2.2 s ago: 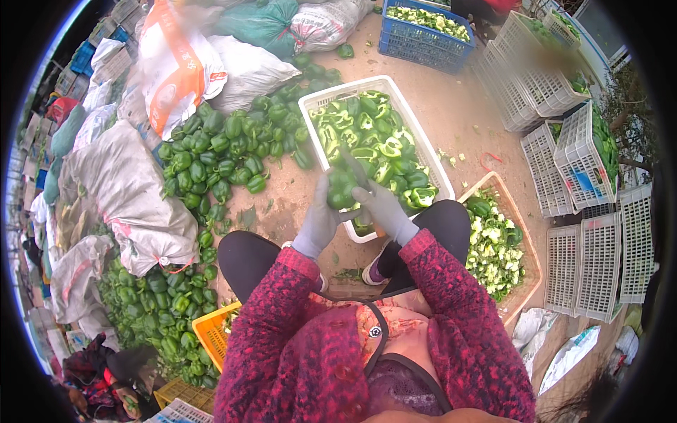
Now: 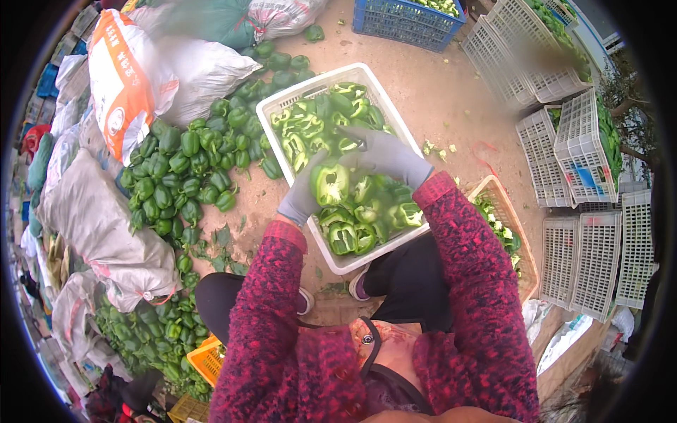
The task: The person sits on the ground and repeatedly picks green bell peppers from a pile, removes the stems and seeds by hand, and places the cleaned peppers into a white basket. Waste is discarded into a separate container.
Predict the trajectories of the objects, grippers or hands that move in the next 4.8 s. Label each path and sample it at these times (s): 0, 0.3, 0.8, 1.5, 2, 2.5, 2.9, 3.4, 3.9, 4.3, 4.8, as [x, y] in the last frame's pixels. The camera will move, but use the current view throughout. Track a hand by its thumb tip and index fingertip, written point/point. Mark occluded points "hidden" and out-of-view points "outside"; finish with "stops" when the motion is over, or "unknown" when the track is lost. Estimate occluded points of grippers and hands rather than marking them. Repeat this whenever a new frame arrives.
curved knife: [357, 140] [370, 143] [374, 161] [318, 106] [371, 103] [445, 147] [302, 181] [318, 236] [339, 233] [346, 220] [350, 213]
green bell pepper: [330, 183] [347, 164] [349, 167] [299, 140] hidden hidden hidden hidden hidden hidden hidden
green bell pepper: hidden hidden hidden hidden hidden [200, 231] [193, 225] [291, 223] [326, 216] [327, 205] [333, 202]
left hand: [321, 152]/[344, 158] [328, 164]/[338, 171] [353, 173]/[351, 173] [203, 205]/[190, 202] [226, 348]/[222, 357] [207, 236]/[189, 227] [205, 235]/[183, 218] [294, 251]/[275, 191] [320, 215]/[288, 166] [321, 208]/[300, 161] [317, 198]/[306, 163]
right hand: [342, 163]/[346, 139] [355, 160]/[369, 141] [360, 181]/[370, 156] [314, 134]/[316, 131] [366, 116]/[372, 107] [430, 157]/[436, 151] [298, 205]/[299, 199] [319, 254]/[316, 244] [342, 241]/[337, 236] [342, 228]/[342, 227] [346, 226]/[351, 225]

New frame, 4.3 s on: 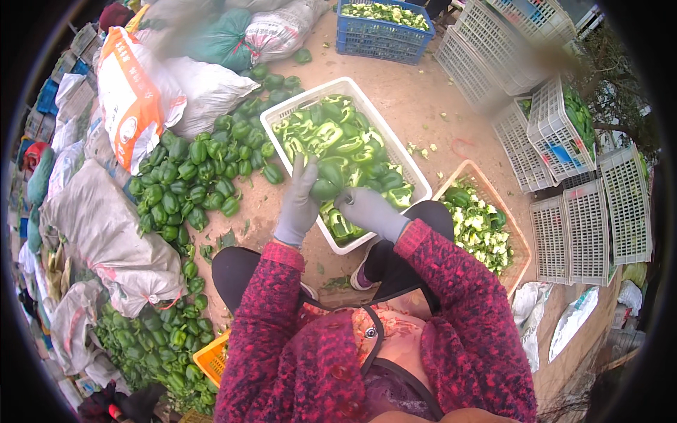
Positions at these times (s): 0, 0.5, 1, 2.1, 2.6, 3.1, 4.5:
curved knife: [344, 198] [346, 195] [339, 181] [362, 164] [364, 171] [366, 157] [461, 137]
green bell pepper: [327, 182] [332, 182] [333, 179] [322, 174] [342, 180] [352, 169] hidden
left hand: [323, 180]/[302, 151] [319, 174]/[307, 155] [319, 175]/[317, 157] [302, 169]/[305, 151] [330, 170]/[331, 164] [349, 173]/[344, 168] [210, 202]/[199, 206]
right hand: [341, 204]/[341, 205] [344, 204]/[348, 206] [339, 204]/[340, 211] [363, 171]/[365, 166] [348, 187]/[358, 172] [360, 176]/[359, 171] [466, 149]/[450, 148]

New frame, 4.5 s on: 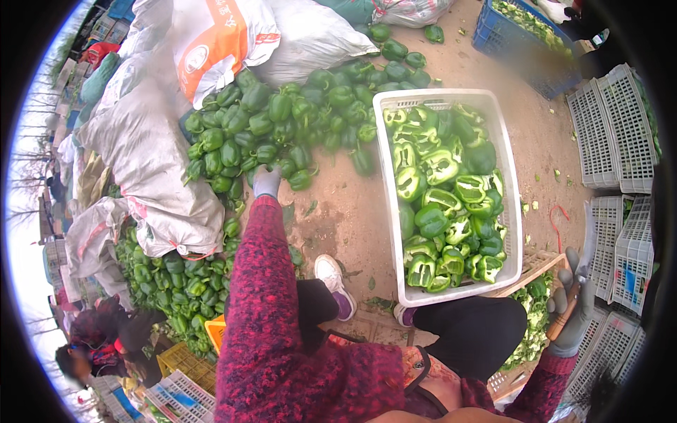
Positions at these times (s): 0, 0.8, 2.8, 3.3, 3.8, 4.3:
curved knife: [585, 264] [436, 263] [523, 207] [479, 255] [487, 238] [496, 235]
green bell pepper: [264, 169] [405, 201] [486, 246] [471, 268] [467, 272] [458, 265]
left hand: [278, 167]/[264, 165] [388, 187]/[408, 181] [469, 246]/[476, 245] [466, 267]/[480, 270] [465, 273]/[450, 261] [454, 268]/[447, 270]
right hand: [581, 283]/[568, 264] [426, 281]/[435, 260] [526, 243]/[512, 224] [483, 285]/[489, 248] [475, 269]/[482, 267] [466, 268]/[467, 256]

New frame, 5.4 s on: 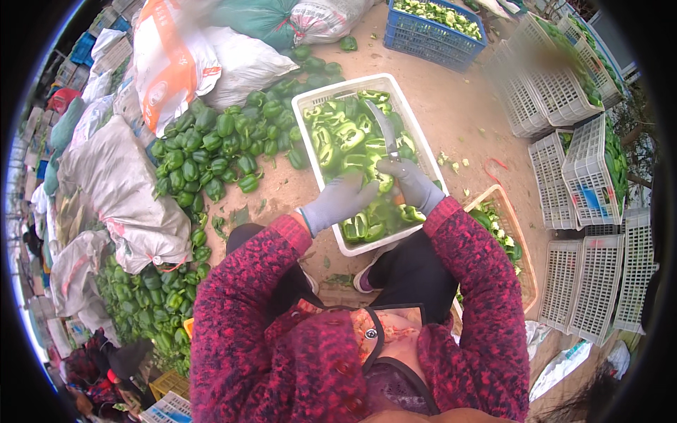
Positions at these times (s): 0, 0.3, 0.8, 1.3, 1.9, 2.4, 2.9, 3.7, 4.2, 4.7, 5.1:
curved knife: [387, 135] [362, 94] [392, 125] [390, 151] [342, 204] [353, 211] [354, 204] [368, 134] [357, 91] [358, 150] [385, 145]
green bell pepper: [381, 178] [351, 117] hidden hidden hidden hidden hidden hidden hidden hidden hidden
green bell pepper: [250, 183] [250, 183] [250, 183] [255, 179] [312, 182] [325, 190] [334, 187] [344, 173] [324, 181] [352, 184] [361, 182]
left hand: [374, 186]/[364, 184] [196, 218]/[202, 230] [219, 249]/[210, 254] [260, 182]/[255, 174] [283, 163]/[315, 165] [311, 187]/[315, 172] [335, 190]/[337, 179] [333, 187]/[342, 174] [299, 164]/[341, 169] [335, 183]/[354, 194] [360, 198]/[366, 211]
right hand: [380, 162]/[377, 167] [352, 112]/[356, 119] [377, 148]/[371, 148] [372, 178]/[374, 174] [330, 215]/[342, 197] [343, 221]/[353, 206] [344, 214]/[357, 199] [356, 165]/[345, 160] [353, 101]/[356, 108] [355, 182]/[362, 162] [367, 181]/[373, 178]

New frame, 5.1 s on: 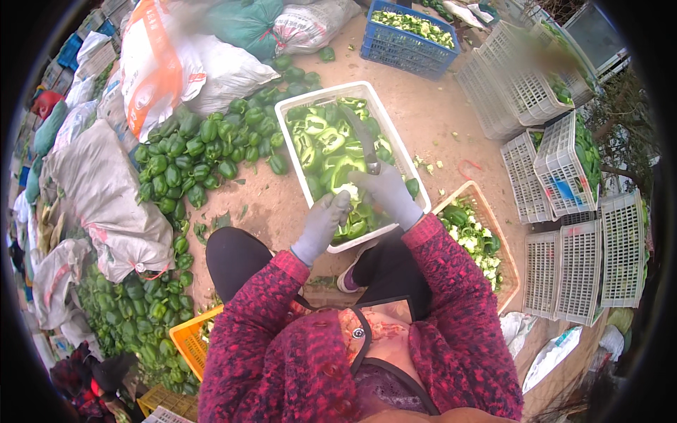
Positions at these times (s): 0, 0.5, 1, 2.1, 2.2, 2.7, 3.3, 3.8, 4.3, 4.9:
curved knife: [366, 143] [362, 159] [367, 137] [377, 154] [378, 153] [383, 148] [339, 206] [352, 211] [346, 202] [348, 183]
green bell pepper: [345, 178] [346, 159] [353, 169] hidden hidden hidden hidden hidden hidden hidden
green bell pepper: hidden hidden hidden hidden hidden [208, 129] [306, 191] [325, 187] [329, 188] [336, 184]
left hand: [344, 192]/[350, 205] [336, 175]/[348, 183] [356, 184]/[358, 202] [204, 148]/[209, 122] [206, 147]/[214, 122] [212, 138]/[210, 121] [305, 198]/[306, 170] [331, 198]/[308, 158] [317, 186]/[320, 167] [322, 176]/[328, 157]
right hand: [351, 175]/[356, 173] [351, 167]/[359, 156] [355, 166]/[358, 162] [366, 174]/[365, 176] [368, 175]/[366, 174] [369, 170]/[369, 173] [333, 221]/[335, 203] [347, 220]/[351, 208] [345, 212]/[351, 202] [353, 209]/[359, 195]

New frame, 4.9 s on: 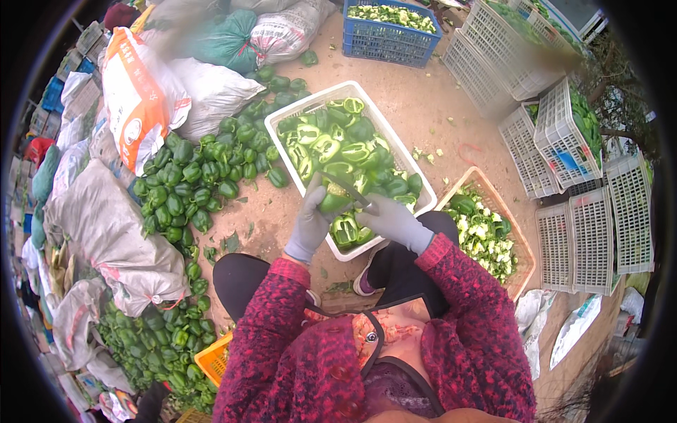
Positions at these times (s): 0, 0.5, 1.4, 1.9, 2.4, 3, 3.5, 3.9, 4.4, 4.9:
curved knife: [349, 190] [382, 132] [430, 118] [365, 180] [387, 133] [358, 123] [386, 139] [389, 136] [331, 190] [355, 223]
green bell pepper: [336, 195] [353, 175] [399, 138] [351, 192] [365, 163] hidden hidden hidden hidden hidden
green bell pepper: hidden hidden hidden hidden hidden hidden hidden [226, 153] [306, 205] [323, 218]
left hand: [321, 189]/[325, 168] [319, 180]/[341, 169] [363, 134]/[357, 119] [351, 189]/[351, 187] [328, 169]/[330, 170] [235, 342]/[223, 346] [217, 175]/[216, 182] [231, 157]/[229, 163] [295, 217]/[298, 234] [334, 237]/[337, 229]
right hand: [358, 217]/[362, 201] [366, 146]/[360, 147] [405, 137]/[404, 130] [349, 197]/[356, 175] [379, 152]/[366, 154] [350, 134]/[355, 120] [377, 158]/[371, 159] [375, 156]/[371, 161] [340, 211]/[340, 193] [353, 259]/[357, 248]

